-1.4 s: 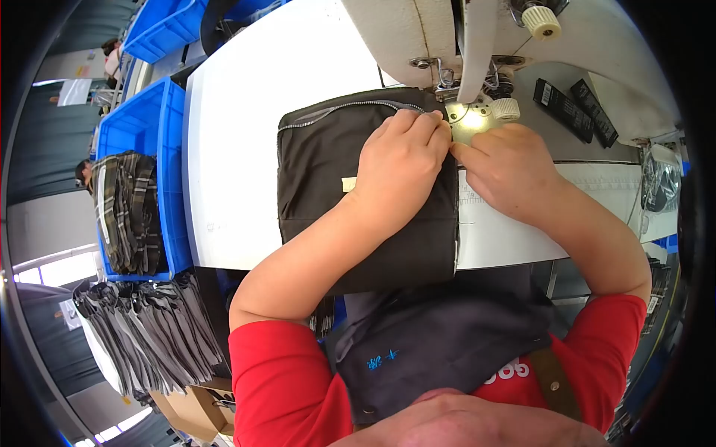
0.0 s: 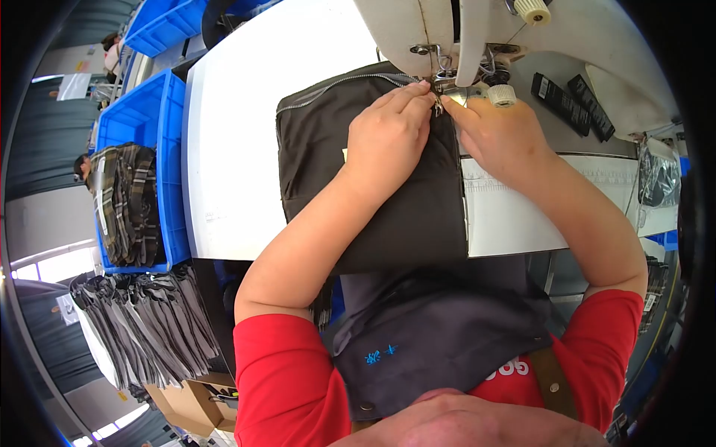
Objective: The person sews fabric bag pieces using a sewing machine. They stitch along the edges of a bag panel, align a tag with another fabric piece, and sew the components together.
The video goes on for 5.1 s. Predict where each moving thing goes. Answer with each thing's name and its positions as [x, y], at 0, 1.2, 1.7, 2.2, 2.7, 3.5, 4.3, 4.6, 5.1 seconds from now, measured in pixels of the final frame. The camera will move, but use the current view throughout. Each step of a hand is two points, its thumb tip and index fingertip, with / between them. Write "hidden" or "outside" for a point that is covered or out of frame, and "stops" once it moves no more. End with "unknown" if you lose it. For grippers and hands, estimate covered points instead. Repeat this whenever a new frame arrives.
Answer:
plaid bag panel with dark lining: [371, 170] [371, 169] [365, 162] [366, 154] [370, 153] [371, 155] [371, 150] stops
left hand: [424, 110]/[430, 99] [429, 141]/[428, 121] [426, 132]/[428, 110] [414, 108]/[417, 90] [419, 124]/[425, 116] [417, 134]/[429, 125] [423, 139]/[438, 115] [422, 115]/[434, 95] [425, 107]/[424, 84]
right hand: [464, 128]/[457, 108] [465, 153]/[461, 145] [453, 162]/[451, 127] [449, 144]/[453, 106] [461, 167]/[448, 152] [460, 160]/[456, 154] [470, 155]/[453, 134] [468, 138]/[445, 111] [468, 132]/[450, 103]

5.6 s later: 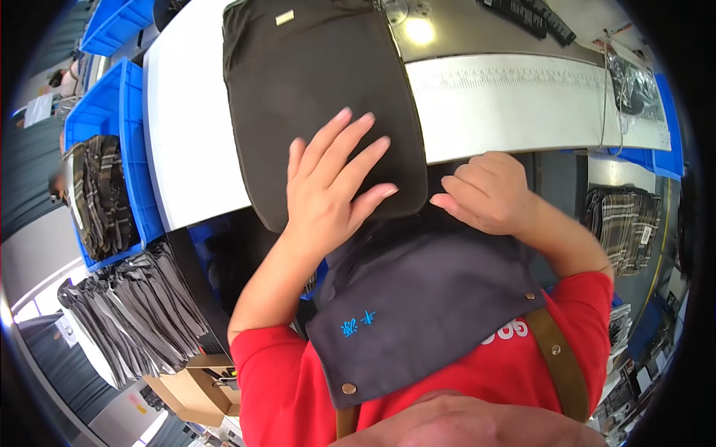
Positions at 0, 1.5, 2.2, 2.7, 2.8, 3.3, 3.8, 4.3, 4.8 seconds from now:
plaid bag panel with dark lining: [324, 98] [305, 128] [313, 98] [311, 82] [309, 77] [301, 50] [305, 45] [297, 27] [289, 12]
left hand: [391, 188]/[381, 140] [270, 215]/[286, 192] [396, 109]/[391, 65] [402, 104]/[393, 57] [400, 97]/[391, 51] [389, 59]/[378, 20] [396, 140]/[404, 91] [387, 105]/[394, 60] [380, 58]/[370, 26]
right hand: [438, 202]/[452, 186] [418, 221]/[412, 211] [423, 212]/[417, 199] [434, 209]/[427, 196] [433, 202]/[426, 189] [422, 161]/[414, 144] [432, 163]/[418, 142] [425, 135]/[407, 105] [417, 91]/[397, 62]

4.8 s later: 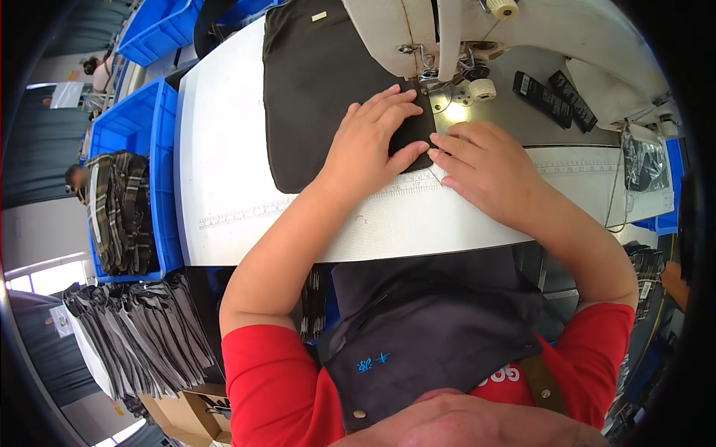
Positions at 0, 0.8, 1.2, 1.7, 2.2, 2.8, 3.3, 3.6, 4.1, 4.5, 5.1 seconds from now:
plaid bag panel with dark lining: [341, 85] [332, 70] [325, 72] [316, 111] [313, 126] [319, 170] [311, 162] [302, 168] [291, 175] [316, 237] [355, 217]
left hand: [421, 146]/[416, 112] [403, 112]/[408, 100] [384, 124]/[418, 112] [422, 142]/[425, 102] [430, 138]/[414, 92] [425, 153]/[422, 116] [424, 134]/[417, 98] [426, 134]/[415, 98] [422, 256]/[419, 170] [407, 314]/[445, 290] [257, 148]/[259, 132]
right hand: [450, 183]/[437, 155] [436, 142]/[432, 110] [436, 141]/[434, 116] [447, 129]/[444, 117] [455, 127]/[445, 114] [457, 130]/[437, 113] [458, 127]/[435, 110] [455, 126]/[435, 109] [446, 122]/[431, 103] [435, 139]/[424, 113] [430, 265]/[410, 266]

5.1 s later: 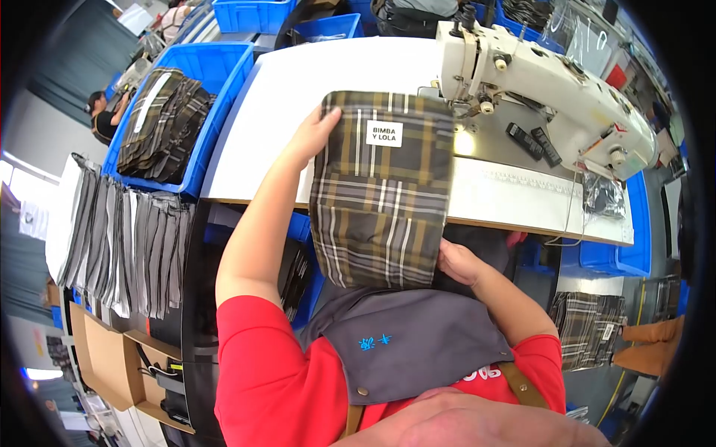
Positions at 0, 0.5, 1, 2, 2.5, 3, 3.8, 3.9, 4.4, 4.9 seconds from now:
plaid bag panel with dark lining: [380, 190] [381, 194] [389, 174] [393, 167] stops
black barcode tag: [524, 141] [524, 141] [524, 141] [490, 154] [488, 143] [501, 162] [477, 176] [476, 176] [480, 173] [487, 179]
black printed tag: [546, 146] [546, 146] [546, 146] [546, 146] [545, 145] [493, 163] [481, 175] [480, 176] [484, 173] [491, 179]
left hand: [341, 109]/[336, 106] [436, 139]/[437, 123] [438, 128]/[437, 110] [486, 152]/[488, 135] [482, 140]/[486, 131] [486, 146]/[487, 149] [473, 173]/[472, 158] [472, 178]/[471, 163] [473, 176]/[473, 165] [494, 182]/[495, 175]
right hand: [428, 240]/[408, 246] [415, 277]/[407, 269] [441, 260]/[447, 257] [510, 173]/[503, 153] [550, 158]/[550, 153] [511, 182]/[505, 161] [496, 189]/[502, 184] stops

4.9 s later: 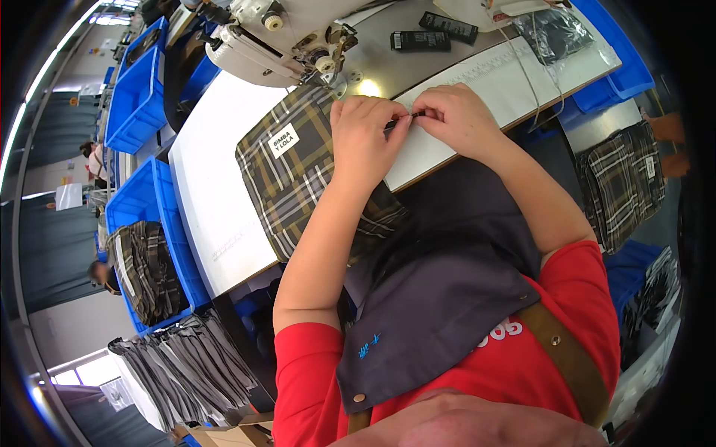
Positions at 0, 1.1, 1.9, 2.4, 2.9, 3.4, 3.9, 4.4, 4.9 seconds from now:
black barcode tag: [403, 120] [320, 109] [319, 109] [315, 107] [315, 104] [309, 100] hidden hidden hidden
black printed tag: [405, 118] [322, 108] [320, 109] [316, 106] [316, 103] [309, 99] hidden hidden hidden
left hand: [408, 122]/[402, 115] [318, 100]/[316, 106] [320, 102]/[316, 108] [317, 111]/[311, 100] [323, 117]/[321, 98] [320, 114]/[319, 94] [320, 111]/[320, 96] [322, 116]/[323, 99] [322, 119]/[325, 103]
right hand: [420, 121]/[423, 113] [364, 153]/[344, 124] [367, 151]/[342, 114] [366, 149]/[344, 115] [362, 145]/[341, 110] [360, 143]/[338, 107] [340, 42]/[359, 65] [346, 82]/[349, 83] [360, 105]/[340, 101]

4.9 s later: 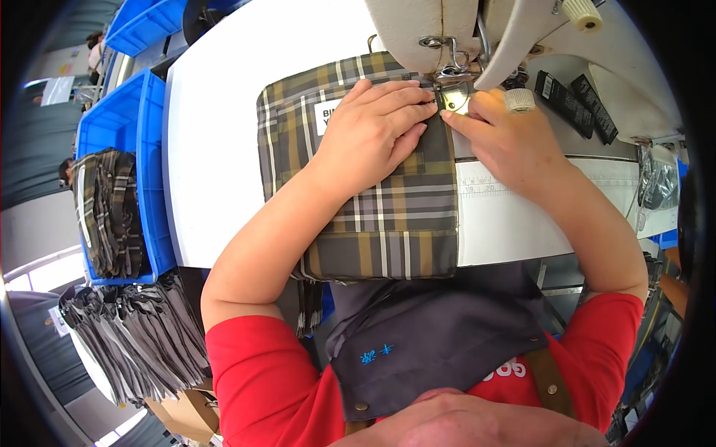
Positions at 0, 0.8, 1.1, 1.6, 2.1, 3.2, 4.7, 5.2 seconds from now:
plaid bag panel with dark lining: [360, 168] [361, 164] [372, 176] [362, 189] [351, 198] [622, 306] [612, 282] [632, 325]
black barcode tag: hidden hidden hidden hidden hidden [604, 275] [596, 258] hidden
black printed tag: hidden hidden hidden hidden hidden [604, 277] [595, 261] hidden
left hand: [416, 126]/[431, 108] [409, 84]/[412, 74] [409, 83]/[409, 74] [327, 48]/[317, 42] [284, 78]/[276, 76] [580, 308]/[583, 289] [513, 261]/[510, 252] [524, 297]/[531, 274]
right hand: [473, 136]/[452, 116] [452, 164]/[453, 111] [452, 162]/[453, 111] [456, 282]/[472, 256] [431, 273]/[434, 242] [658, 283]/[661, 275] [624, 324]/[620, 330] [646, 253]/[647, 244]

